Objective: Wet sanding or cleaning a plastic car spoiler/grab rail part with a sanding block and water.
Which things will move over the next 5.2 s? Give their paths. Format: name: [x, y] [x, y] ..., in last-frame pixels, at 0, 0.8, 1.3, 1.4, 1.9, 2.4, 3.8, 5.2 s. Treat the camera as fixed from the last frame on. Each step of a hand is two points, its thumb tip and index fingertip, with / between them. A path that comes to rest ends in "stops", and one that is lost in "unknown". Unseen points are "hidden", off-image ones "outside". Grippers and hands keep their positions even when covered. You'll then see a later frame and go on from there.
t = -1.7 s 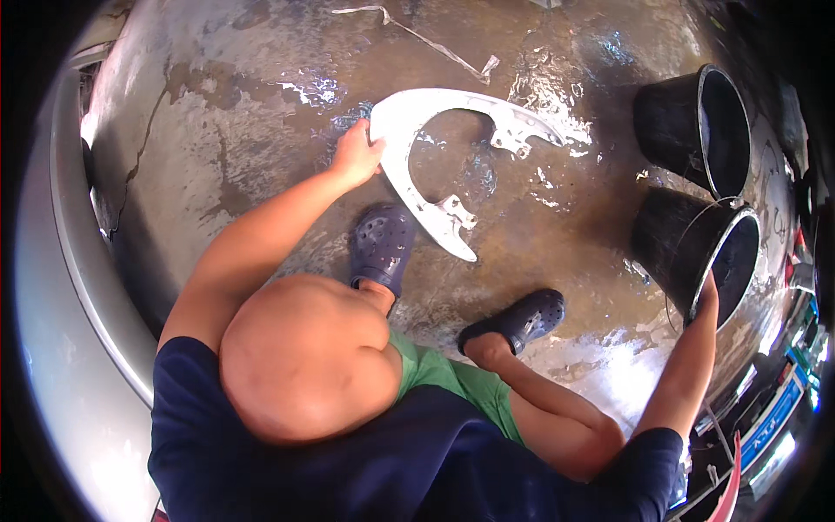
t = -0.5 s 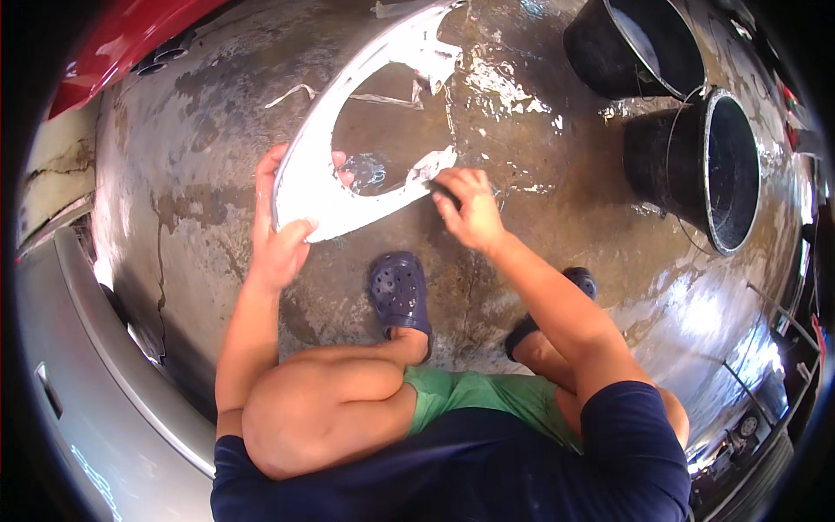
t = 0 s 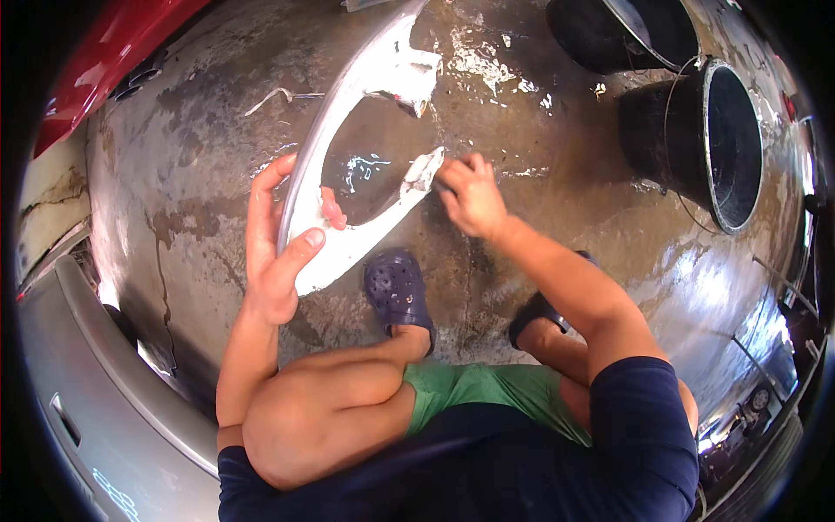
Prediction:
white U-shaped grab rail: [317, 251] [325, 246] [345, 232] [343, 242] [343, 239] [338, 237] [331, 241] [325, 228]
black and yellow sanding block: [444, 187] [437, 207] [354, 284] [389, 237] [399, 221] [402, 209] [350, 263] [349, 247]
left hand: [319, 231]/[296, 154] [317, 240]/[293, 164] [324, 228]/[314, 160] [323, 223]/[312, 157] [304, 217]/[302, 160] [296, 208]/[296, 155] [286, 175]/[305, 148] [278, 176]/[301, 152]
right hand: [447, 200]/[431, 178] [449, 221]/[431, 190] [391, 281]/[363, 253] [404, 262]/[375, 233] [402, 258]/[379, 221] [406, 248]/[389, 210] [386, 278]/[357, 246] [357, 255]/[340, 240]

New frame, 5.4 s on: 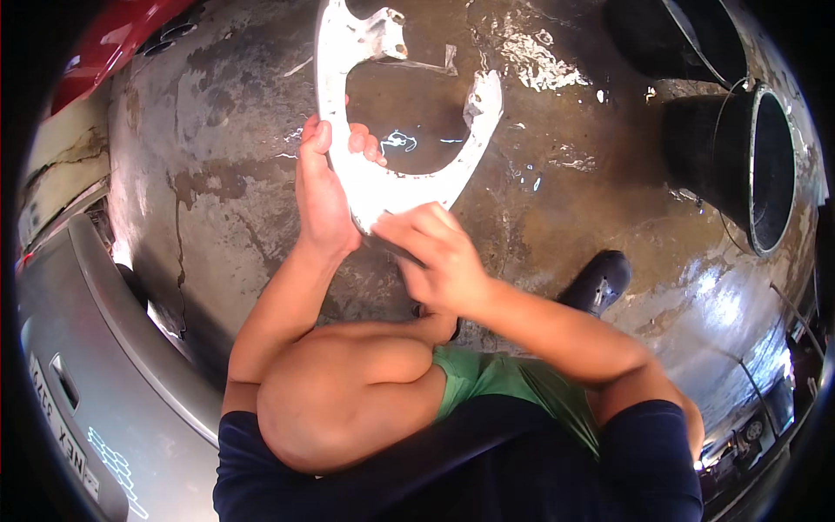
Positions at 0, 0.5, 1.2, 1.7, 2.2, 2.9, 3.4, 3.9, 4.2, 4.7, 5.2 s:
white U-shaped grab rail: [372, 193] [395, 189] [444, 201] [448, 190] [448, 201] [448, 195] [427, 198] [431, 200] [421, 203] [416, 207] [421, 202]
black and yellow sanding block: [388, 244] [667, 143] [769, 159] [716, 101] [619, 89] [490, 100] [469, 106] [459, 102] [453, 99] [449, 119] [449, 95]
left hand: [324, 128]/[350, 104] [367, 181]/[345, 148] [412, 187]/[391, 192] [458, 228]/[473, 202] [383, 128]/[353, 85] [404, 114]/[371, 74] [452, 119]/[465, 70] [448, 119]/[458, 73] [439, 118]/[456, 73] [437, 123]/[451, 76] [429, 115]/[451, 72]
right hand: [406, 240]/[380, 219] [674, 120]/[663, 128] [767, 167]/[760, 144] [722, 109]/[706, 91] [736, 153]/[727, 140] [489, 111]/[491, 91] [461, 119]/[483, 98] [482, 109]/[486, 98] [455, 121]/[465, 99] [455, 141]/[459, 117] [446, 125]/[465, 95]

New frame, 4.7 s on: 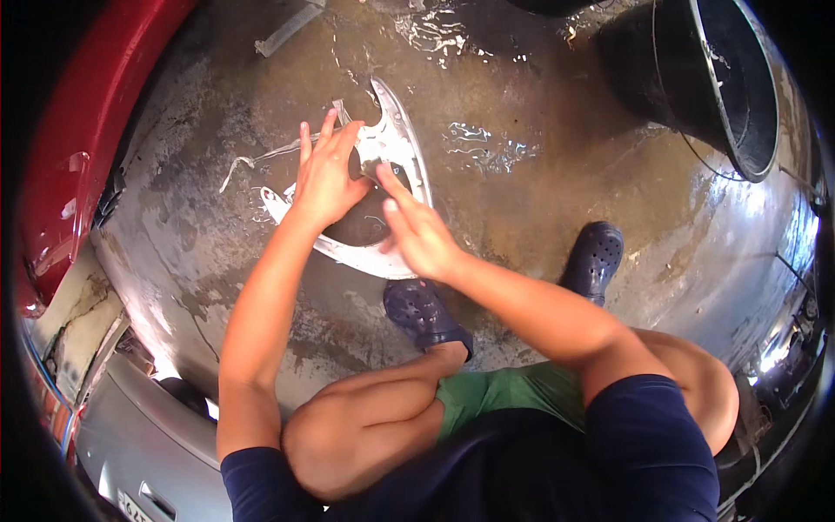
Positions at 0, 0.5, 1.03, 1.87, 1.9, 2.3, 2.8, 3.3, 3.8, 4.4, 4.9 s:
white U-shaped grab rail: [384, 264] [386, 257] [399, 254] [404, 252] [404, 252] [408, 246] [398, 234] [358, 249] [236, 323] [213, 324] [205, 322]
black and yellow sanding block: [374, 172] [368, 143] [380, 143] [742, 70] [731, 69] [732, 67] [439, 79] [499, 103] [430, 227] [377, 247] [371, 237]
left hand: [371, 172]/[362, 121] [361, 169]/[361, 116] [387, 167]/[369, 113] [409, 195]/[400, 186] [403, 189]/[395, 181] [394, 123]/[373, 121] [459, 177]/[384, 144] [454, 221]/[391, 156] [341, 340]/[320, 331] [296, 338]/[275, 334] [292, 340]/[272, 337]
right hand: [387, 194]/[385, 162] [378, 175]/[383, 134] [404, 165]/[401, 126] [745, 49]/[734, 39] [732, 53]/[723, 43] [721, 56]/[703, 30] [446, 109]/[450, 86] [499, 112]/[506, 96] [412, 247]/[406, 209] [369, 285]/[354, 243] [365, 266]/[351, 226]

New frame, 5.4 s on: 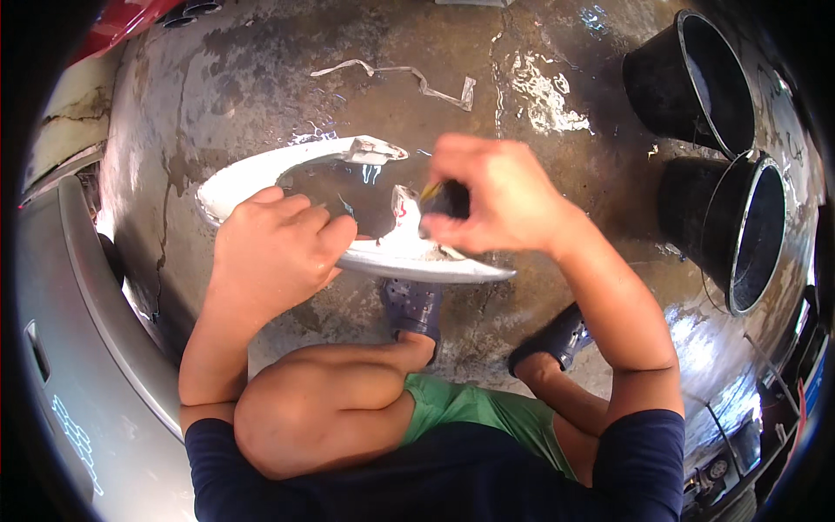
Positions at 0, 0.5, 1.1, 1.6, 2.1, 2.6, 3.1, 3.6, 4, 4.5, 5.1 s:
white U-shaped grab rail: [230, 187] [230, 183] [297, 271] [353, 319] [415, 269] [416, 275] [407, 275] [397, 276] [402, 271] [420, 276] [415, 279]
black and yellow sanding block: [446, 200] [456, 186] [461, 272] [488, 186] [449, 147] [452, 141] [433, 149] [427, 144] [458, 156] [457, 150] [471, 243]
left hand: [319, 256]/[316, 245] [328, 252]/[324, 237] [243, 191]/[283, 193] [365, 210]/[378, 155] [413, 125]/[404, 142] [413, 132]/[408, 151] [411, 132]/[407, 153] [401, 132]/[402, 152] [404, 126]/[403, 146] [415, 123]/[412, 147] [414, 124]/[403, 147]
right hand: [443, 208]/[457, 179] [438, 206]/[455, 178] [442, 297]/[440, 271] [461, 181]/[487, 171] [431, 141]/[453, 140] [437, 142]/[453, 133] [421, 151]/[439, 140] [412, 150]/[437, 142] [434, 148]/[449, 141] [440, 147]/[459, 140] [450, 240]/[472, 238]

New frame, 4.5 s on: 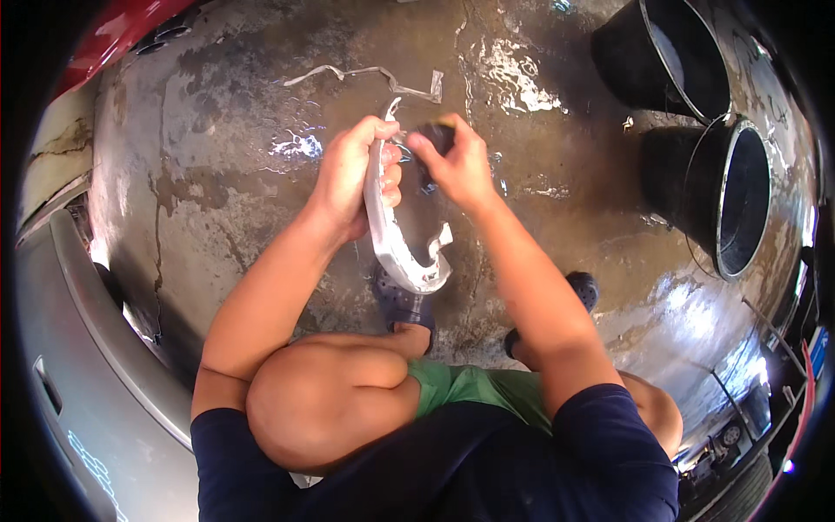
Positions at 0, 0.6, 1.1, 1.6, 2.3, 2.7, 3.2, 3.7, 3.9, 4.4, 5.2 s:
white U-shaped grab rail: [404, 268] [399, 271] [396, 273] [397, 275] [361, 267] [363, 261] [300, 242] [315, 242] [336, 242] [347, 255] [338, 270]
black and yellow sanding block: [433, 142] [455, 232] [445, 233] [470, 176] [583, 131] [549, 148] [497, 176] [437, 210] [379, 116] [406, 175] [358, 220]
left hand: [386, 121]/[385, 144] [384, 122]/[376, 145] [381, 117]/[370, 149] [384, 116]/[375, 147] [361, 128]/[352, 154] [363, 129]/[365, 146] [314, 156]/[331, 157] [343, 144]/[361, 143] [372, 170]/[385, 158] [359, 146]/[384, 176] [332, 148]/[367, 176]
right hand: [416, 141]/[435, 132] [435, 231]/[456, 226] [431, 248]/[439, 223] [443, 194]/[457, 183] [575, 108]/[587, 97] [741, 181]/[730, 179] [710, 179]/[700, 174] [471, 203]/[446, 163] [391, 135]/[388, 103] [391, 182]/[405, 184] [358, 200]/[365, 199]

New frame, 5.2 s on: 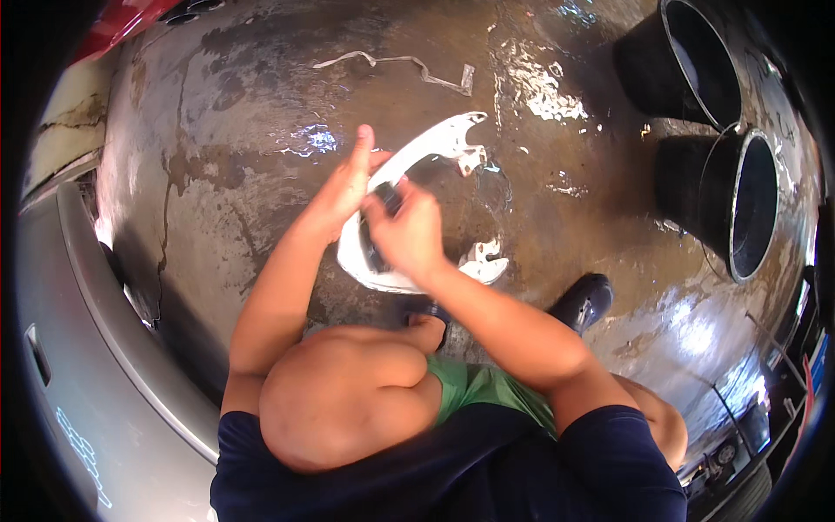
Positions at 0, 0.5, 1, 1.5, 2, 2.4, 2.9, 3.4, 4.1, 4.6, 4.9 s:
white U-shaped grab rail: [359, 254] [373, 261] [377, 258] [383, 254] [414, 161] [409, 198] [409, 197] [396, 214] [366, 237] [343, 237] [358, 238]
black and yellow sanding block: [384, 205] [392, 194] [578, 145] [557, 132] [528, 118] [469, 73] [478, 62] [568, 85] [427, 75] [465, 83] [351, 141]
left hand: [365, 130]/[393, 164] [354, 134]/[389, 165] [392, 184]/[387, 181] [410, 191]/[407, 178] [416, 188]/[416, 120] [411, 173]/[403, 110] [405, 172]/[402, 107] [401, 170]/[393, 121] [387, 119]/[373, 82] [340, 133]/[333, 113] [303, 120]/[342, 118]
right hand: [386, 184]/[393, 184] [390, 188]/[405, 187] [574, 117]/[579, 114] [718, 185]/[712, 178] [507, 94]/[517, 96] [451, 65]/[469, 74] [451, 63]/[471, 64] [542, 58]/[544, 65] [412, 63]/[432, 71] [446, 50]/[446, 52] [357, 133]/[367, 127]

